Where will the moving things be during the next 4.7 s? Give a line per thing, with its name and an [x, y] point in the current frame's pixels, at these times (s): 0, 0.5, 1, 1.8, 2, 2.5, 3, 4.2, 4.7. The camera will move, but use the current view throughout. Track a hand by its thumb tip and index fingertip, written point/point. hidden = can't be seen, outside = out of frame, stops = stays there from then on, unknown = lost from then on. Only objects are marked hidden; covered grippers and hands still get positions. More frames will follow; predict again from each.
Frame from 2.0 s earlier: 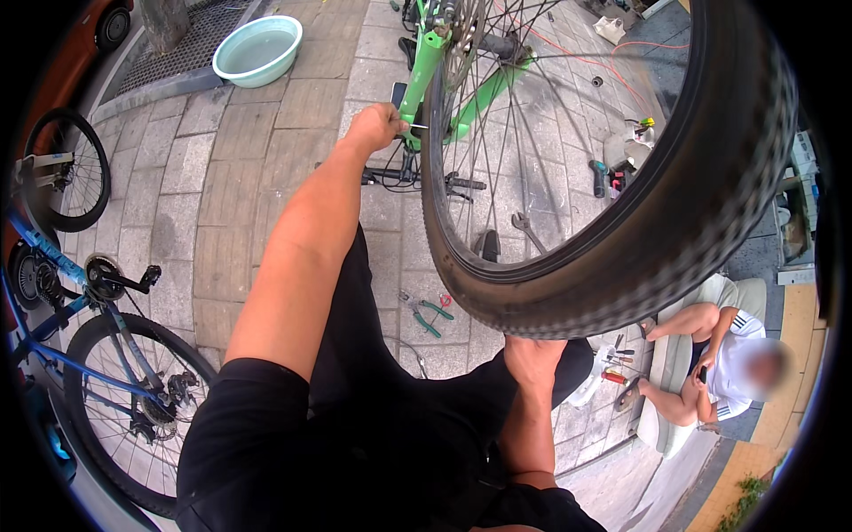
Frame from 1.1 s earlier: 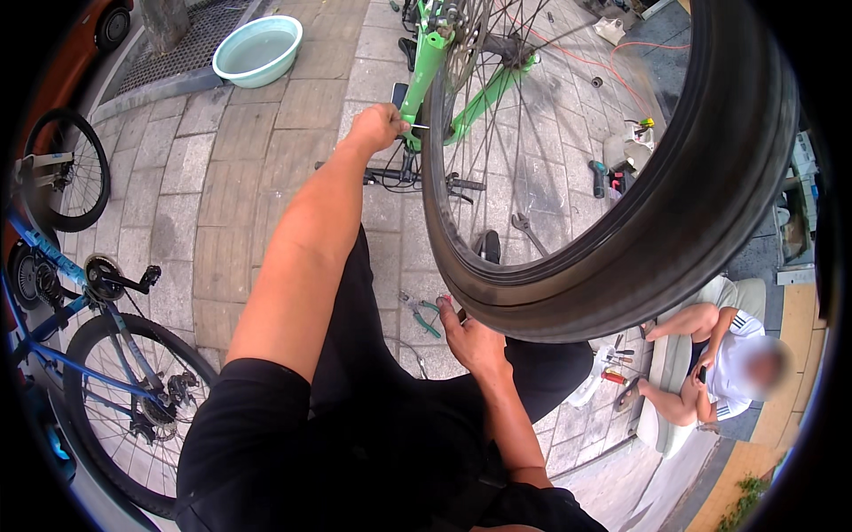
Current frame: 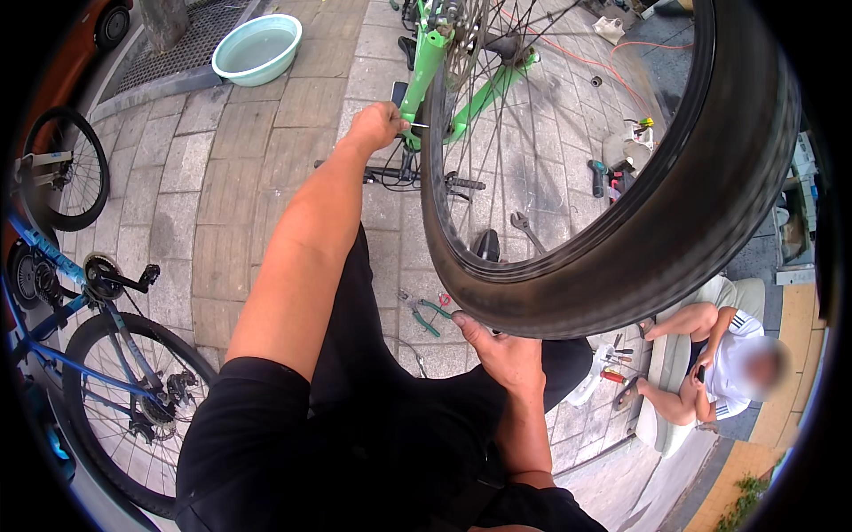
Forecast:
right hand: [462, 317]/[475, 294] [459, 326]/[474, 301] [467, 322]/[485, 303] [446, 299]/[454, 283] [444, 293]/[453, 276] [435, 261]/[448, 241] [438, 233]/[461, 206] [441, 249]/[450, 221] [447, 296]/[472, 254]

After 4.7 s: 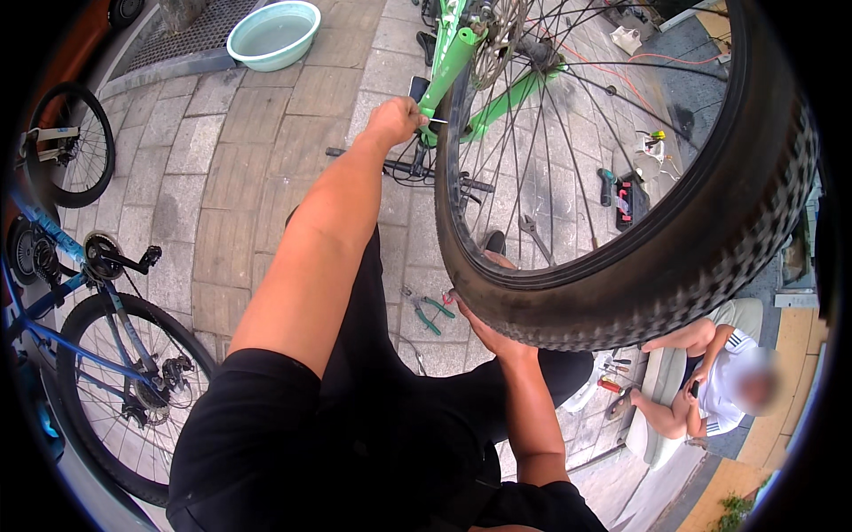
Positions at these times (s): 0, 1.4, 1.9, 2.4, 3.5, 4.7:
bicycle wheel with knobby black tire: [606, 153] [607, 151] [612, 156] [608, 155] [603, 151] [590, 133]
left hand: [427, 120]/[413, 120] [426, 122]/[412, 120] [430, 121]/[417, 120] [426, 123]/[413, 121] [428, 121]/[415, 120] [492, 156]/[481, 138]
right hand: [457, 296]/[484, 256] [546, 341]/[568, 310] [530, 175]/[530, 166] [453, 171]/[461, 132] [492, 225]/[470, 205] [491, 203]/[469, 196]

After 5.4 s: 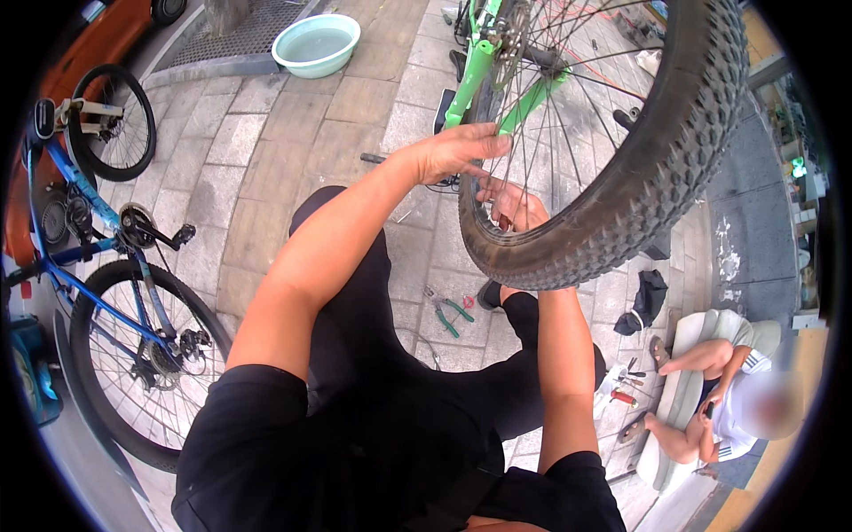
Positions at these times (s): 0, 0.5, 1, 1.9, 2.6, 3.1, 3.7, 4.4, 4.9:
bicycle wheel with knobby black tire: [586, 120] [430, 103] [520, 141] [463, 52] [489, 55] [478, 52] [491, 67] [478, 63] [492, 30]
small red spoke wrench: [467, 302] [467, 302] [484, 277] [527, 206] [527, 162] [532, 165] [517, 172] [500, 179] [486, 168]
left hand: [508, 142]/[498, 133] [479, 139]/[475, 122] [498, 146]/[486, 118] [489, 150]/[486, 117] [493, 157]/[479, 120] [492, 150]/[484, 123] [503, 145]/[490, 132] [508, 146]/[489, 133] [479, 151]/[474, 139]
right hand: [503, 191]/[488, 184] [495, 192]/[475, 193] [466, 300]/[464, 296] [507, 204]/[499, 199] [478, 169]/[467, 152] [482, 161]/[477, 157] [495, 173]/[489, 168] [474, 165]/[466, 167] [452, 179]/[452, 170]

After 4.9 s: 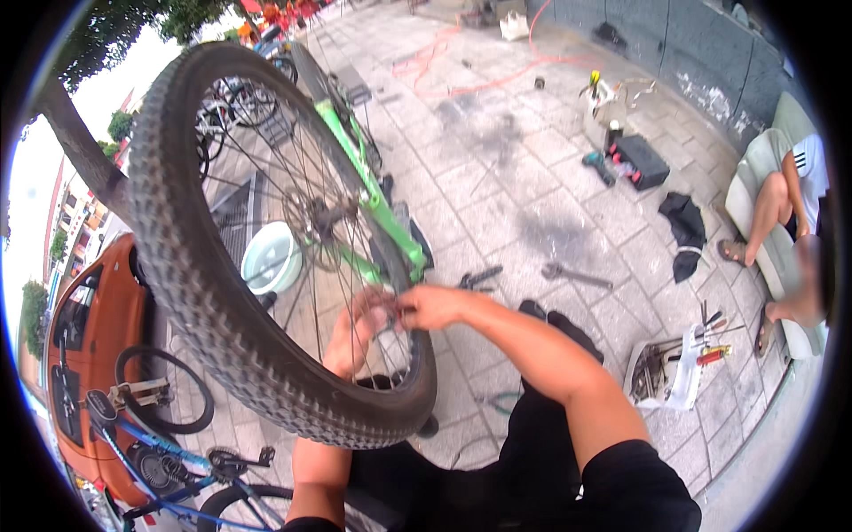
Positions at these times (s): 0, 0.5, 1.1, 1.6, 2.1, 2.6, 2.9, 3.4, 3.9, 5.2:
bicycle wheel with knobby black tire: [286, 242] [296, 228] [294, 231] [303, 227] [285, 275] [277, 281] [275, 286] [274, 281] [272, 275] [271, 272]
small red spoke wrench: [401, 313] [400, 311] [403, 317] [406, 323] [405, 320] [416, 307] [410, 322] [409, 324] [405, 328] [403, 332]
right hand: [398, 329]/[398, 318] [395, 322]/[412, 316] [395, 335]/[404, 331] [404, 336]/[408, 337] [406, 329]/[418, 327] [415, 308]/[431, 318] [411, 326]/[421, 335] [409, 330]/[423, 336] [399, 341]/[416, 339] [402, 345]/[402, 328]

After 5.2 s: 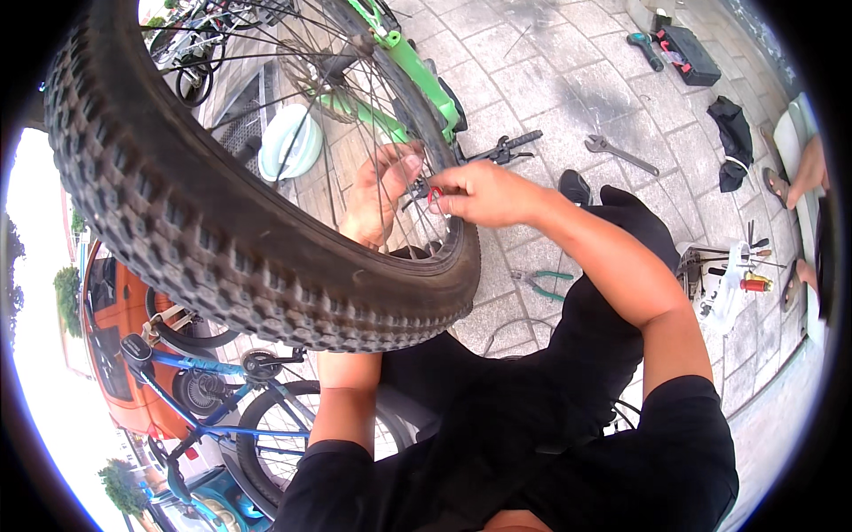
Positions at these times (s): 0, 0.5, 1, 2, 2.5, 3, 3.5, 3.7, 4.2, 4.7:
bicycle wheel with knobby black tire: [273, 146] [271, 153] [275, 145] [275, 157] [276, 157] [272, 156] [393, 63] [389, 52] [391, 47] [405, 49]
small red spoke wrench: [434, 196] [429, 194] [429, 201] [447, 179] [435, 206] [431, 192] [451, 196] [460, 189] stops
left hand: [407, 159]/[414, 157] [409, 157]/[416, 159] [400, 161]/[411, 170] [398, 164]/[411, 151] [398, 165]/[412, 148] [404, 165]/[413, 144] [422, 160]/[429, 149] [429, 154]/[436, 149] stops
right hand: [432, 211]/[432, 192] [431, 199]/[448, 198] [436, 209]/[437, 217] [450, 169]/[458, 184] [432, 196]/[447, 213] [430, 204]/[452, 206] [455, 209]/[454, 190] [453, 202]/[457, 185] [451, 197]/[463, 194] [448, 206]/[482, 202]

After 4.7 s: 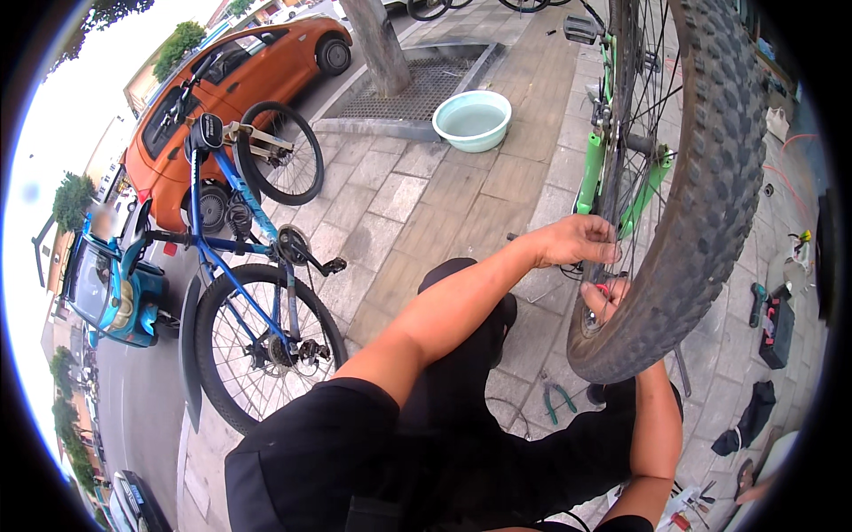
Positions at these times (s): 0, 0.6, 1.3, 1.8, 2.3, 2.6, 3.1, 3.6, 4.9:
bicycle wheel with knobby black tire: [662, 173] [662, 170] [649, 174] [610, 172] [554, 137] [543, 133] [541, 123] [542, 128] [536, 135]
small red spoke wrench: [602, 289] [601, 302] [584, 292] [586, 288] [587, 283] [581, 282] [607, 266] [615, 274] [599, 278]
left hand: [617, 255]/[612, 251] [621, 255]/[616, 256] [605, 253]/[610, 239] [588, 256]/[601, 236] [595, 245]/[601, 235] [591, 240]/[598, 228] [594, 237]/[599, 228] [597, 234]/[601, 228] [602, 246]/[599, 233]
right hand: [588, 292]/[608, 311] [617, 287]/[598, 291] [590, 299]/[591, 289] [595, 297]/[582, 299] [580, 294]/[572, 300] [566, 292]/[574, 296] [596, 267]/[593, 279] [607, 271]/[599, 290] [587, 282]/[584, 291]

